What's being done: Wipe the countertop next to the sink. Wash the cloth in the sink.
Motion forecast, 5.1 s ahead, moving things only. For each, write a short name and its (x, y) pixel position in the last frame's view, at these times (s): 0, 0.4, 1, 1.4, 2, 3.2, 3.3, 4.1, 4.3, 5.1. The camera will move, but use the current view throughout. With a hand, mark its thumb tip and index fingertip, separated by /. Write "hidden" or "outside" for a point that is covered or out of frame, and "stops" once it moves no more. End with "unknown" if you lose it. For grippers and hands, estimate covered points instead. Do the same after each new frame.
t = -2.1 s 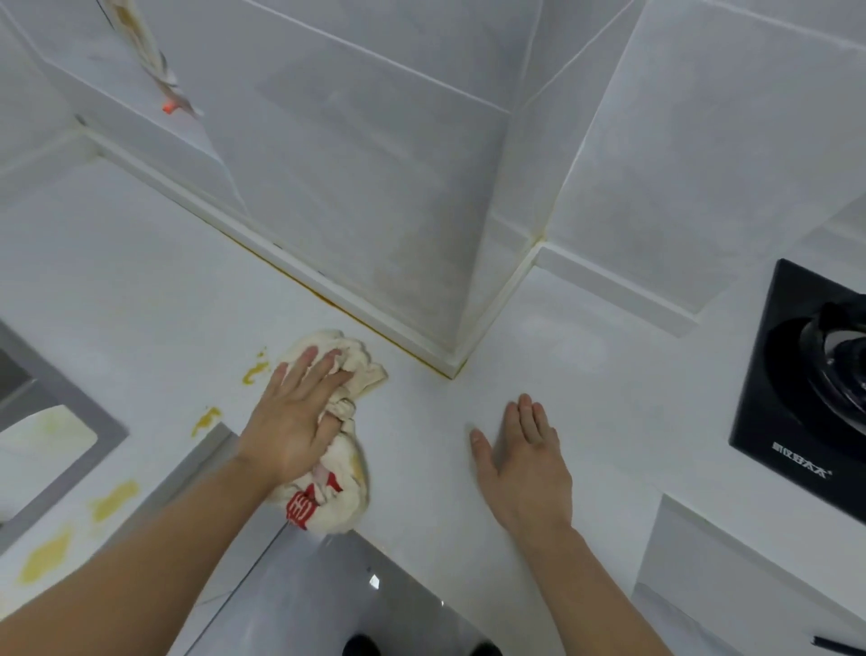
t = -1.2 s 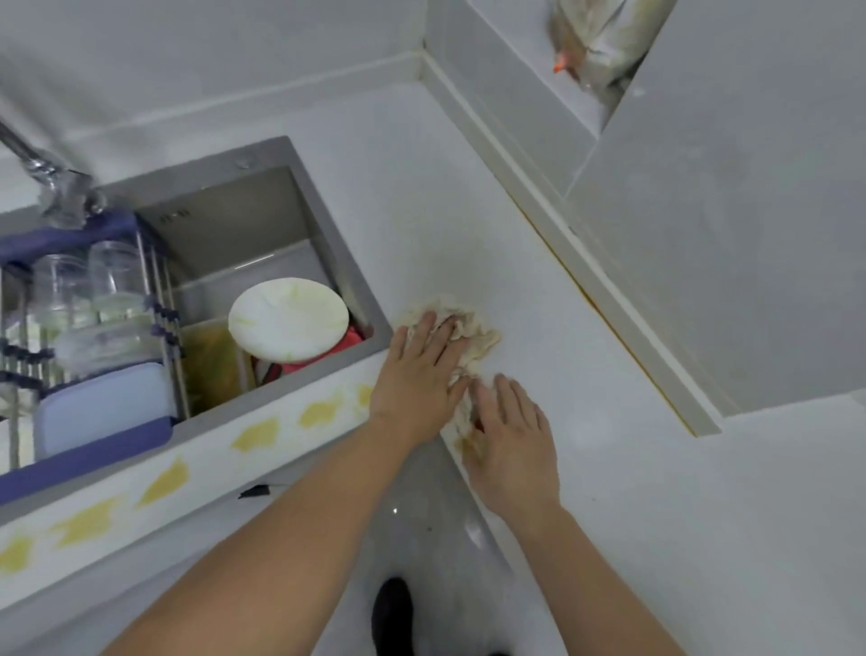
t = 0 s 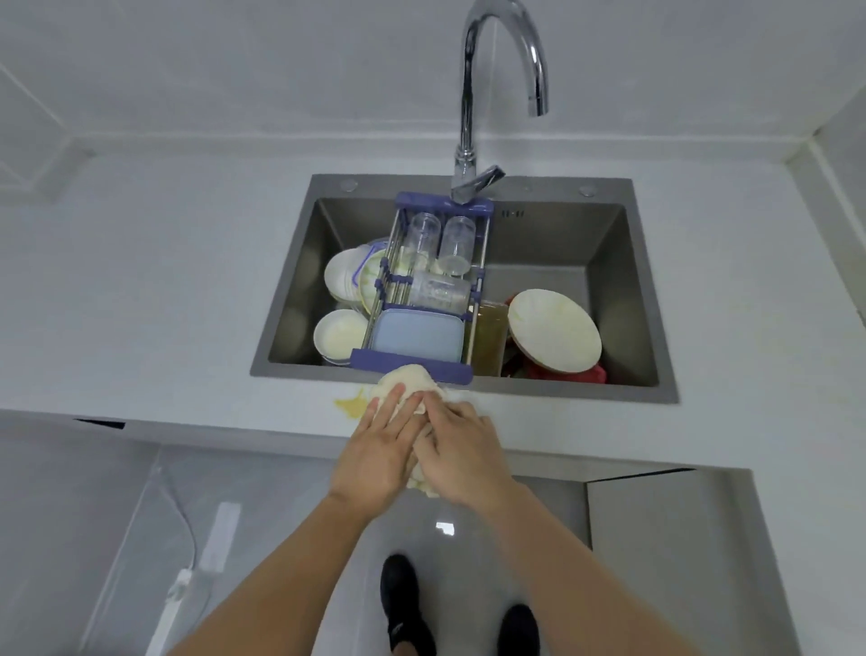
cream cloth with red print: (413, 413) (317, 412) (307, 393) (447, 239) (541, 222) (560, 197) (567, 205) (530, 206) (535, 197) (537, 216)
left hand: (412, 448)/(427, 406) (325, 440)/(339, 401) (270, 345)/(302, 345) (378, 193)/(449, 202) (516, 163)/(554, 190) (531, 182)/(553, 195) (539, 191)/(536, 195) (525, 167)/(514, 150) (517, 161)/(522, 196) (540, 141)/(546, 175)
right hand: (426, 428)/(427, 391) (327, 413)/(336, 391) (378, 343)/(378, 332) (460, 282)/(475, 255) (556, 174)/(544, 208) (581, 153)/(555, 168) (592, 168)/(577, 188) (535, 188)/(523, 201) (556, 171)/(541, 176) (544, 165)/(524, 202)

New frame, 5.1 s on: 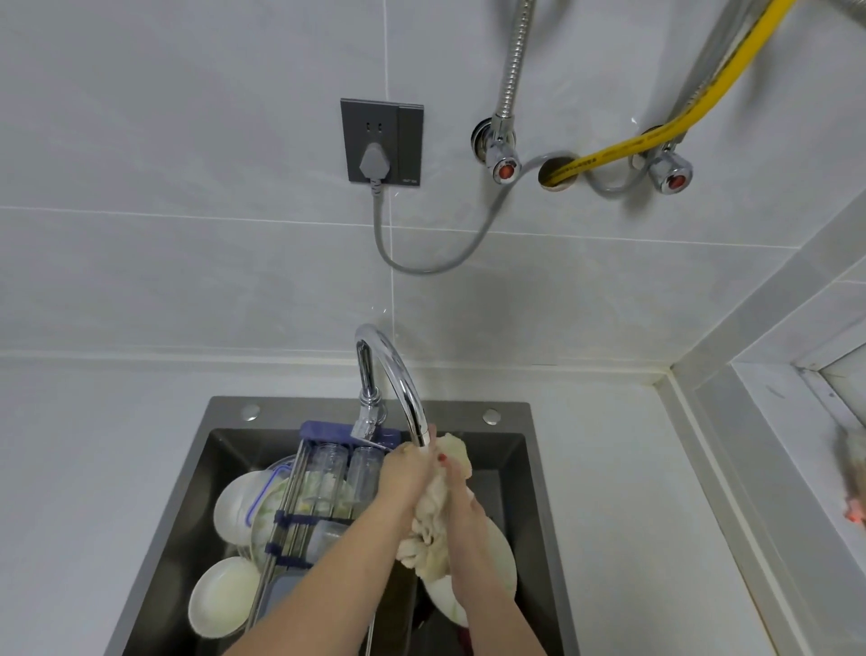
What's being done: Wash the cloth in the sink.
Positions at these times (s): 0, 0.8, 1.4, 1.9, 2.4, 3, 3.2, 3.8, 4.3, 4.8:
cream cloth with red print: (432, 511) (418, 504) (437, 498) (429, 499) (422, 501) (422, 491) (423, 487) (431, 475) (442, 465) (424, 457)
left hand: (432, 430)/(441, 455) (439, 457)/(444, 472) (408, 428)/(423, 429) (401, 442)/(402, 445) (402, 496)/(416, 470) (431, 454)/(426, 455) (414, 445)/(427, 456) (422, 432)/(447, 448) (428, 438)/(436, 439) (413, 431)/(433, 437)
right hand: (436, 462)/(421, 486) (403, 501)/(418, 508) (463, 476)/(452, 487) (445, 484)/(427, 479) (428, 447)/(420, 445) (436, 475)/(427, 451) (433, 486)/(431, 437) (450, 447)/(437, 450) (436, 450)/(434, 455) (423, 429)/(418, 460)

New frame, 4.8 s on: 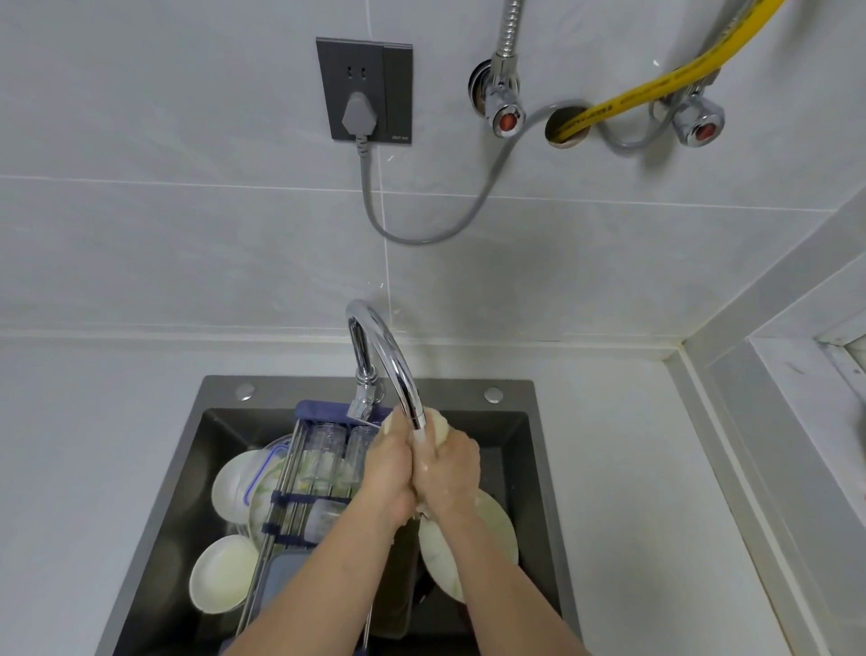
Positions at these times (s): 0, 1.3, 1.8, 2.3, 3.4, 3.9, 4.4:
cream cloth with red print: (422, 440) (436, 469) (425, 484) (428, 476) (432, 465) (426, 474) (419, 476)
left hand: (410, 412)/(431, 419) (422, 431)/(445, 435) (414, 430)/(438, 449) (421, 435)/(428, 437) (409, 422)/(435, 446) (413, 432)/(416, 435) (413, 435)/(420, 444)
right hand: (420, 411)/(416, 442) (466, 451)/(430, 449) (439, 454)/(425, 461) (429, 438)/(439, 437) (423, 482)/(446, 437) (433, 425)/(433, 437) (434, 441)/(430, 452)

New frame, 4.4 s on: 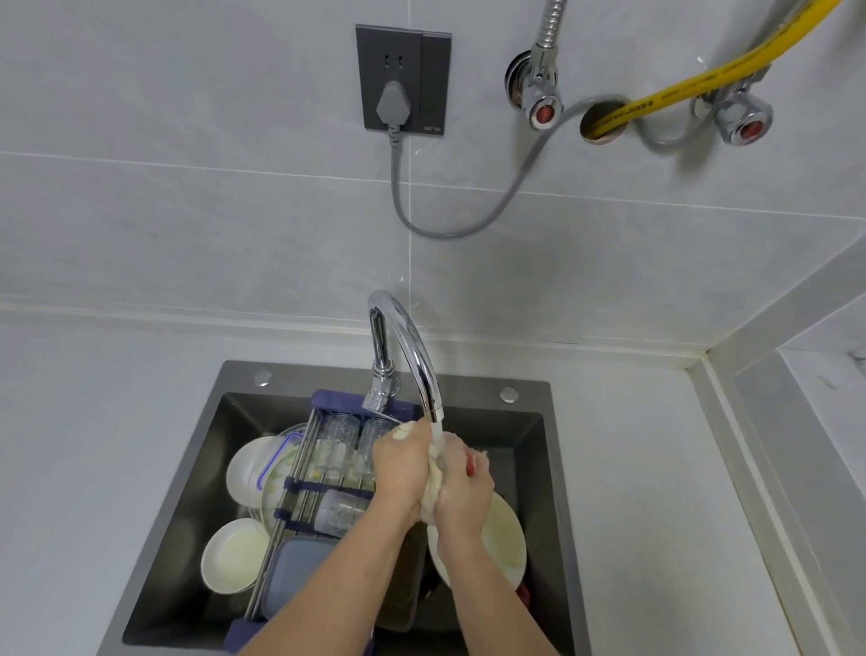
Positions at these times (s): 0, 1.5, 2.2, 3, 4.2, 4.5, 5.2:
cream cloth with red print: (433, 471) (486, 490) (521, 461) (490, 486) (473, 504) (477, 492) (497, 524)
left hand: (428, 429)/(435, 438) (515, 482)/(487, 445) (552, 443)/(521, 419) (520, 537)/(509, 498) (468, 522)/(462, 489) (475, 511)/(476, 453) (465, 542)/(520, 477)
right hand: (449, 437)/(445, 447) (483, 545)/(480, 477) (502, 488)/(531, 456) (525, 468)/(506, 433) (484, 517)/(483, 477) (480, 527)/(484, 468) (496, 567)/(504, 544)

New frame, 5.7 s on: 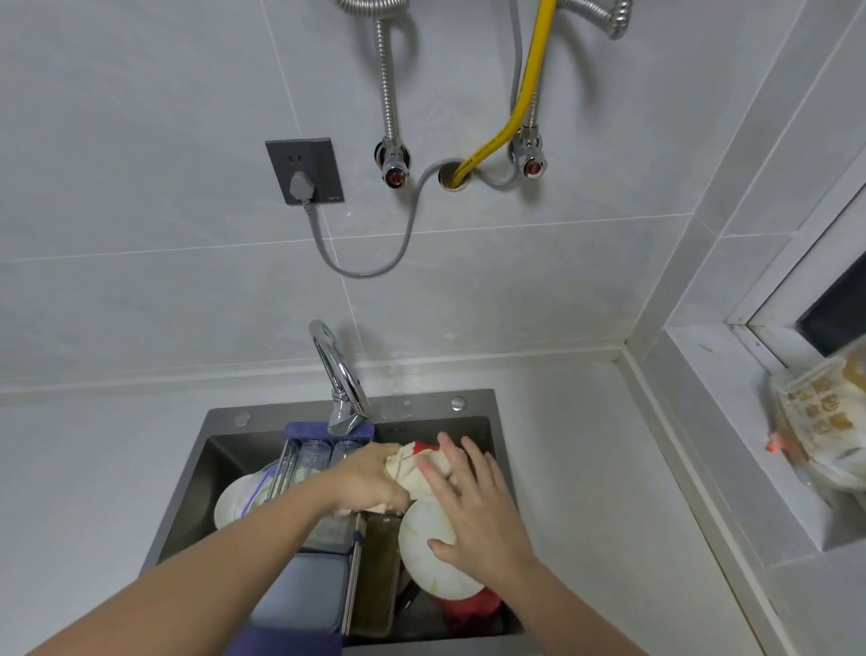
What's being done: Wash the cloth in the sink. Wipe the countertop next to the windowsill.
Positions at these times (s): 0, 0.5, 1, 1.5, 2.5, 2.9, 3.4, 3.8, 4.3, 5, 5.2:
cream cloth with red print: (413, 471) (411, 484) (410, 506) (409, 484) (409, 495) (415, 513) (481, 563) (569, 589) (666, 480) outside outside
left hand: (407, 510)/(414, 482) (398, 529)/(405, 495) (393, 509)/(404, 481) (393, 499)/(400, 461) (381, 491)/(402, 462) (394, 516)/(407, 487) (486, 594)/(494, 557) (590, 617)/(585, 569) (654, 498)/(662, 464) outside outside/(770, 640)
right hand: (426, 550)/(421, 456) (435, 490)/(416, 444) (430, 535)/(436, 513) (416, 510)/(414, 437) (390, 530)/(410, 510) (425, 534)/(439, 507) (489, 572)/(529, 532) (599, 591)/(599, 593) (706, 648)/(694, 633) outside outside

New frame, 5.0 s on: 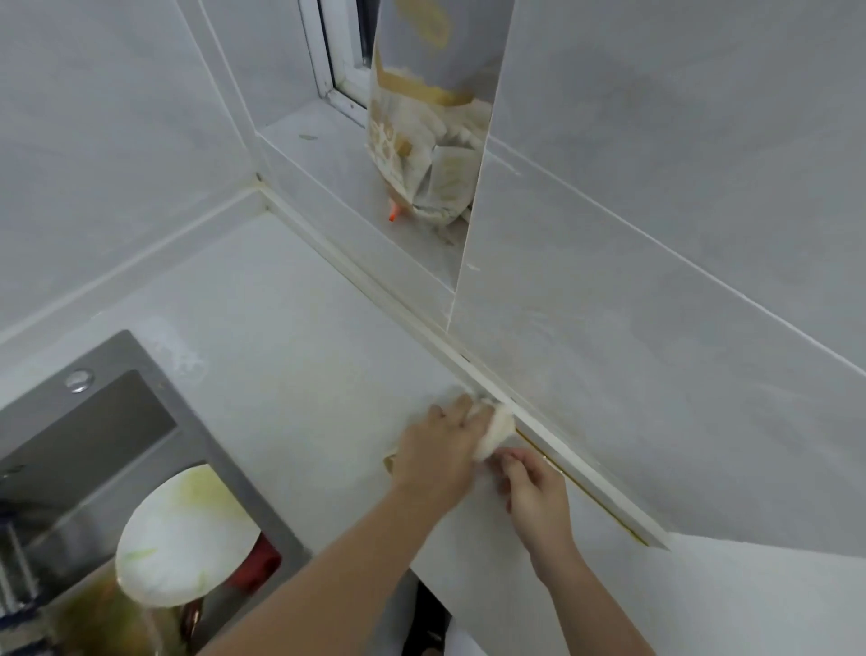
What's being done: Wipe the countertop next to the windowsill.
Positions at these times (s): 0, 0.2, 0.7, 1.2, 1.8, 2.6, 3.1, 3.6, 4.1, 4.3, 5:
cream cloth with red print: (484, 429) (464, 418) (398, 352) (512, 453) (663, 587) outside (809, 492) (724, 523) (589, 614) (643, 585) outside
left hand: (466, 451)/(482, 402) (446, 437)/(468, 390) (397, 383)/(395, 337) (513, 505)/(516, 455) (673, 650)/(679, 579) outside (731, 637)/(727, 617) (594, 552)/(607, 478) (579, 528)/(609, 471) (578, 525)/(605, 469) (593, 593)/(608, 534)
right hand: (505, 459)/(490, 467) (503, 468)/(486, 473) (556, 552)/(537, 556) (637, 592)/(621, 604) outside outside/(855, 645) (806, 489)/(863, 475) (706, 548)/(734, 500) outside/(606, 580) (636, 614)/(662, 565) outside

